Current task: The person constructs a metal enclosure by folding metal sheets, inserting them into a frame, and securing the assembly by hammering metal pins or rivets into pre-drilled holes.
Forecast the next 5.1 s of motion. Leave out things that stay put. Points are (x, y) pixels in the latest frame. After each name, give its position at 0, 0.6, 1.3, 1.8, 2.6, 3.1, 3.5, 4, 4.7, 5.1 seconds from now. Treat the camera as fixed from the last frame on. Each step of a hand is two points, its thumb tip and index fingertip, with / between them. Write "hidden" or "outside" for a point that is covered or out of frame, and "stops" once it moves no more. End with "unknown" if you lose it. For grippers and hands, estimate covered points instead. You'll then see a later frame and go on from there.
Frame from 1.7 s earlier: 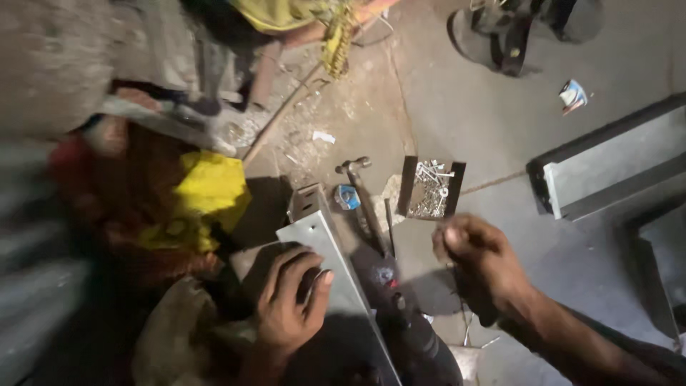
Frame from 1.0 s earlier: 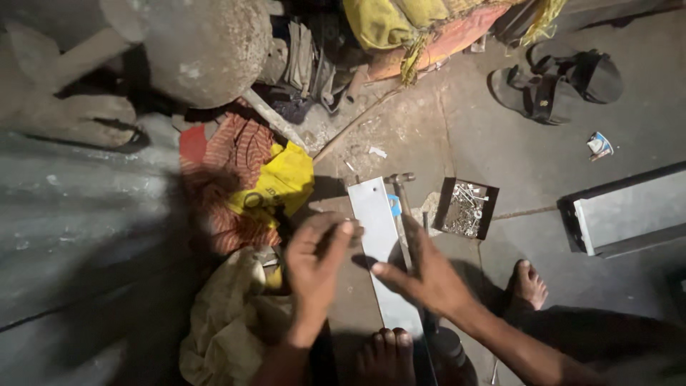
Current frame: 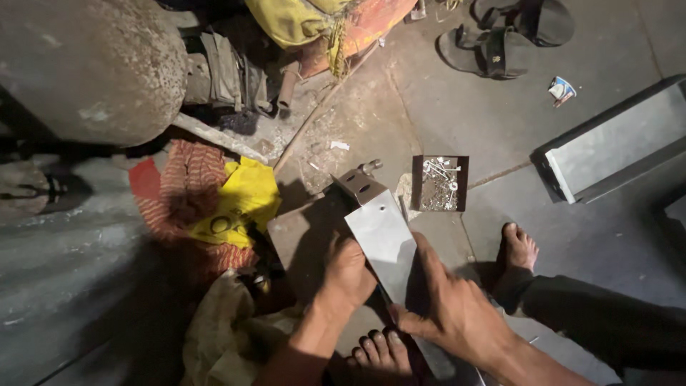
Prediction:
folded sheet metal tray: (399, 263) (392, 273) (393, 277) (386, 282) (357, 270) (358, 275) (352, 271) (350, 265) (360, 276) (361, 278)
ball-peen hammer: (371, 167) (371, 167) (371, 167) (371, 167) (371, 167) (371, 167) (371, 167) (378, 187) (389, 237) (435, 247)
left hand: (374, 229)/(385, 218) (364, 226)/(379, 219) (364, 227)/(379, 220) (334, 224)/(357, 215) (346, 201)/(351, 197) (327, 210)/(323, 202) (355, 219)/(338, 182) (355, 226)/(339, 190) (352, 230)/(336, 183) (354, 230)/(315, 161)
right hand: (390, 317)/(420, 226) (386, 322)/(415, 224) (384, 319)/(415, 227) (385, 317)/(410, 223) (351, 276)/(375, 212) (345, 206)/(339, 194) (382, 183)/(381, 182) (390, 203)/(389, 201) (416, 266)/(425, 260) (427, 285)/(430, 289)

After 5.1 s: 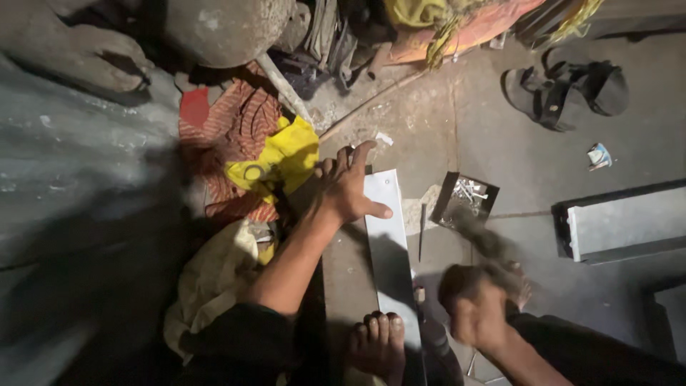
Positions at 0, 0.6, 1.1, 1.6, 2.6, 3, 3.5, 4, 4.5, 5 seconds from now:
folded sheet metal tray: (391, 257) (391, 256) (388, 250) (387, 252) (517, 214) (476, 240) (382, 238) (380, 240) (379, 248) (381, 259)
ball-peen hammer: (485, 244) (501, 229) (414, 230) (415, 242) hidden hidden hidden hidden (410, 258) (410, 258)
thin steel punch: (421, 231) (421, 231) (421, 231) (421, 231) (421, 231) (421, 231) (421, 231) (421, 231) (421, 231) (427, 206)
left hand: (387, 215)/(372, 140) (389, 214)/(369, 137) (375, 198)/(375, 150) (359, 189)/(354, 178) (541, 291)/(530, 273) (447, 283)/(451, 271) (348, 173)/(342, 160) (357, 175)/(352, 166) (354, 181)/(350, 171) (375, 191)/(365, 169)
right hand: (452, 283)/(449, 289) (453, 261)/(447, 254) (420, 248)/(423, 258) (394, 230)/(415, 217) (612, 307)/(628, 273) (470, 271)/(509, 250) (369, 285)/(406, 237) (370, 285)/(405, 245) (430, 231)/(429, 238) (417, 217)/(419, 217)

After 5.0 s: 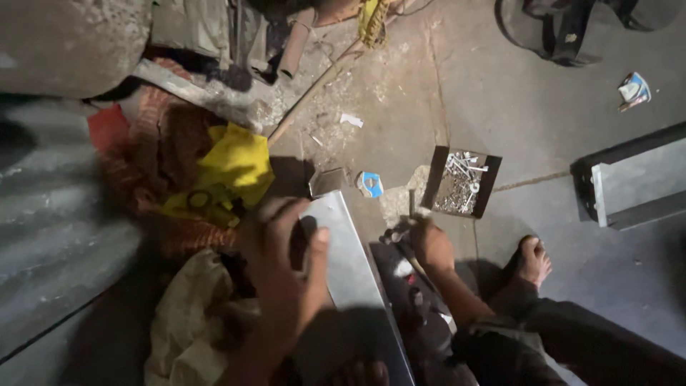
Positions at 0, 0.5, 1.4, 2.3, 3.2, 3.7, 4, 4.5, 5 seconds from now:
ball-peen hammer: (409, 255) (409, 255) (465, 233) hidden (515, 203) (395, 191) (397, 202) stops
thin steel punch: (412, 204) (429, 236) (268, 169) (353, 178) (344, 188) hidden hidden hidden (426, 215)
left hand: (326, 232)/(308, 205) (432, 276)/(413, 241) (301, 190)/(290, 177) (344, 206)/(358, 186) (316, 238)/(309, 215) (302, 250)/(296, 238) (299, 259)/(293, 247) (302, 262)/(297, 249) (307, 256)/(302, 246)
right hand: (405, 209)/(409, 206) (442, 220)/(428, 220) (479, 269)/(468, 266) (496, 370)/(509, 322) (458, 319)/(478, 250) (388, 216)/(407, 191) (450, 212)/(452, 205) (453, 197)/(456, 181) (473, 200)/(477, 195)

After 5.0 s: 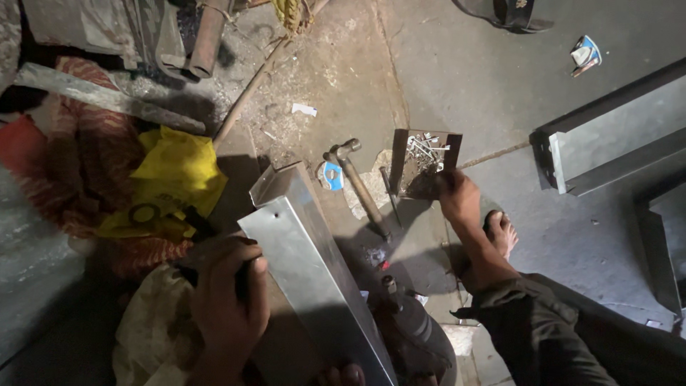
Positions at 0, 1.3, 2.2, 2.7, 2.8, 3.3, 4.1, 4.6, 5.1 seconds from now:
folded sheet metal tray: (311, 284) (311, 284) (325, 297) (318, 286) (318, 286) (314, 283) (320, 301) (279, 309) (312, 317)
left hand: (260, 259)/(253, 249) (297, 275)/(280, 255) (294, 259)/(289, 243) (297, 266)/(289, 256) (297, 266)/(289, 257) (295, 265)/(289, 256) (312, 273)/(303, 259) (312, 349)/(311, 331) (247, 352)/(249, 326)
right hand: (436, 176)/(440, 170) (463, 257)/(454, 256) (435, 177)/(439, 184) (421, 169)/(428, 158) (422, 172)/(433, 160) (432, 169)/(436, 162) (413, 215)/(411, 214) (357, 287)/(347, 292) (315, 294)/(340, 206)

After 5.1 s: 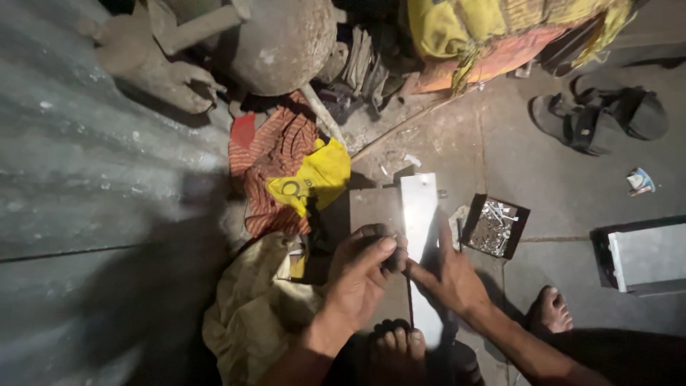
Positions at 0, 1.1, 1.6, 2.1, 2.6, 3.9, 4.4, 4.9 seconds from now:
folded sheet metal tray: (423, 252) (451, 266) (448, 268) (445, 268) (446, 267) (425, 266) (426, 264) (420, 264)
left hand: (387, 245)/(390, 234) (416, 227)/(431, 220) (419, 226)/(432, 216) (419, 229)/(432, 221) (419, 227)/(435, 220) (421, 200)/(422, 192) (418, 203)/(419, 197) (417, 205)/(418, 196)
right hand: (407, 266)/(444, 208) (438, 318)/(462, 234) (436, 318)/(462, 233) (434, 315)/(460, 232) (434, 316)/(463, 233) (478, 234)/(479, 222) (454, 258)/(472, 230) (430, 249)/(436, 238)

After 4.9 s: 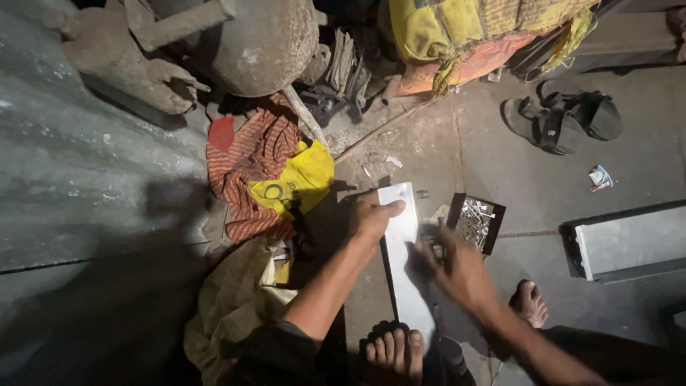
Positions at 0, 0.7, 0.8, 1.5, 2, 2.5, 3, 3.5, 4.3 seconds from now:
ball-peen hammer: (421, 196) (421, 196) (420, 238) (432, 219) (438, 241) (462, 236) (594, 317) (432, 235) (443, 268)
left hand: (402, 205)/(402, 196) (385, 206)/(373, 165) (402, 226)/(397, 175) (409, 236)/(400, 189) (403, 228)/(398, 187) (400, 231)/(396, 186) (402, 229)/(398, 187) (397, 232)/(393, 187) (350, 202)/(332, 180)
right hand: (417, 247)/(422, 237) (399, 205)/(396, 187) (412, 199)/(408, 188) (440, 229)/(446, 225) (463, 287)/(467, 294) (474, 294)/(464, 291) (472, 291)/(466, 282) (451, 276)/(457, 288) (392, 294)/(422, 256)

